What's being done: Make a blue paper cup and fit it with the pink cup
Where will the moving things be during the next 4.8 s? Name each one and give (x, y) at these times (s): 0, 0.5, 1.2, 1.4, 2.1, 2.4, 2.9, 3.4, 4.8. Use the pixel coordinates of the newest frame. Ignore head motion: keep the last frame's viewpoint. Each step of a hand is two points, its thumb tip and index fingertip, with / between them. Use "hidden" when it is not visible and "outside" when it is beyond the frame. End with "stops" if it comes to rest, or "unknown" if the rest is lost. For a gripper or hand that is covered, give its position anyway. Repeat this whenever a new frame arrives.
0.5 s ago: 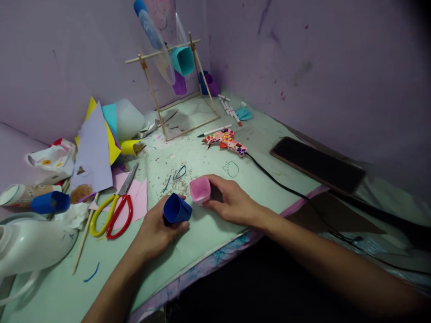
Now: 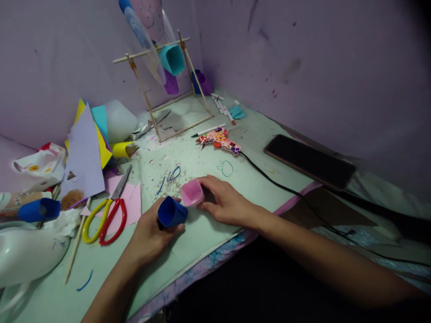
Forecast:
dark blue paper cup: (172, 213) (177, 211) (167, 213) (174, 214) (176, 211) (179, 214) (176, 214) (168, 217) (141, 203)
small pink paper cup: (192, 193) (182, 196) (175, 189) (175, 186) (172, 185) (172, 185) (171, 173) (145, 146) (109, 134)
left hand: (183, 223)/(178, 207) (165, 238)/(169, 198) (177, 235)/(167, 189) (178, 224)/(180, 190) (175, 218)/(183, 198) (178, 218)/(186, 202) (178, 223)/(182, 199) (171, 226)/(169, 198) (135, 200)/(139, 194)
right hand: (199, 204)/(189, 192) (198, 205)/(190, 192) (203, 205)/(191, 185) (203, 205)/(192, 185) (202, 205)/(190, 185) (202, 204)/(190, 183) (196, 194)/(192, 179) (154, 156)/(148, 143) (147, 218)/(124, 189)

